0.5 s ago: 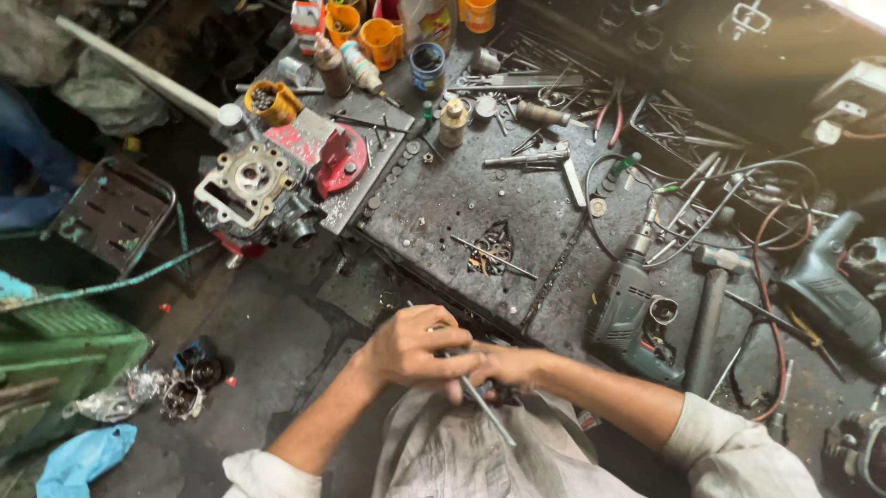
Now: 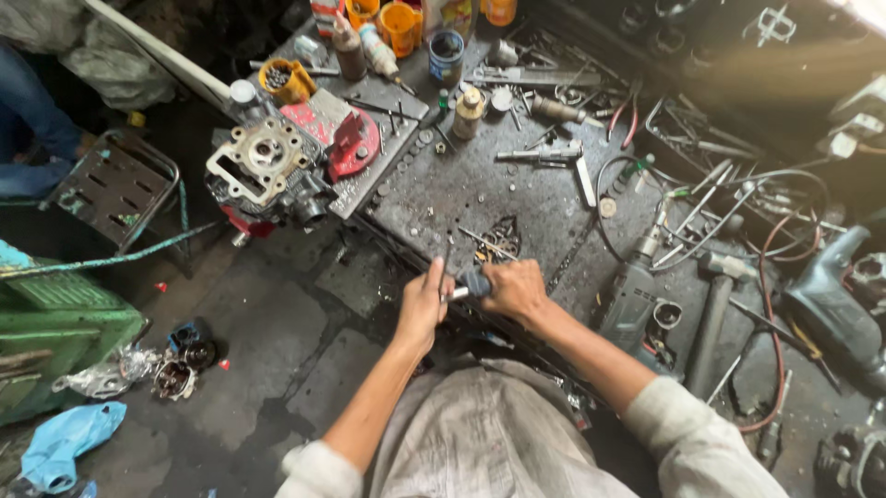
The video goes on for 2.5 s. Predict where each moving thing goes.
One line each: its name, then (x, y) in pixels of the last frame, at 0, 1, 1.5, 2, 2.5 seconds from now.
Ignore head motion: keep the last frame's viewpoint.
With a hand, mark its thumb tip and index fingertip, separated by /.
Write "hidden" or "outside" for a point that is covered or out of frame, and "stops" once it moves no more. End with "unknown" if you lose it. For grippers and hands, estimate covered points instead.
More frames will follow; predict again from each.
metal T-handle tool: (455, 292) (460, 278) (427, 343) (431, 335) (437, 327)
dark grey rag: (478, 284) (489, 269) (563, 224) (571, 223) (571, 223)
left hand: (440, 258)/(454, 288) (462, 264)/(463, 272) (411, 318)/(412, 349) (405, 290)/(403, 330) (417, 280)/(410, 319)
right hand: (483, 292)/(489, 284) (496, 273)/(500, 263) (540, 274)/(544, 226) (463, 359)/(470, 349) (468, 349)/(466, 347)

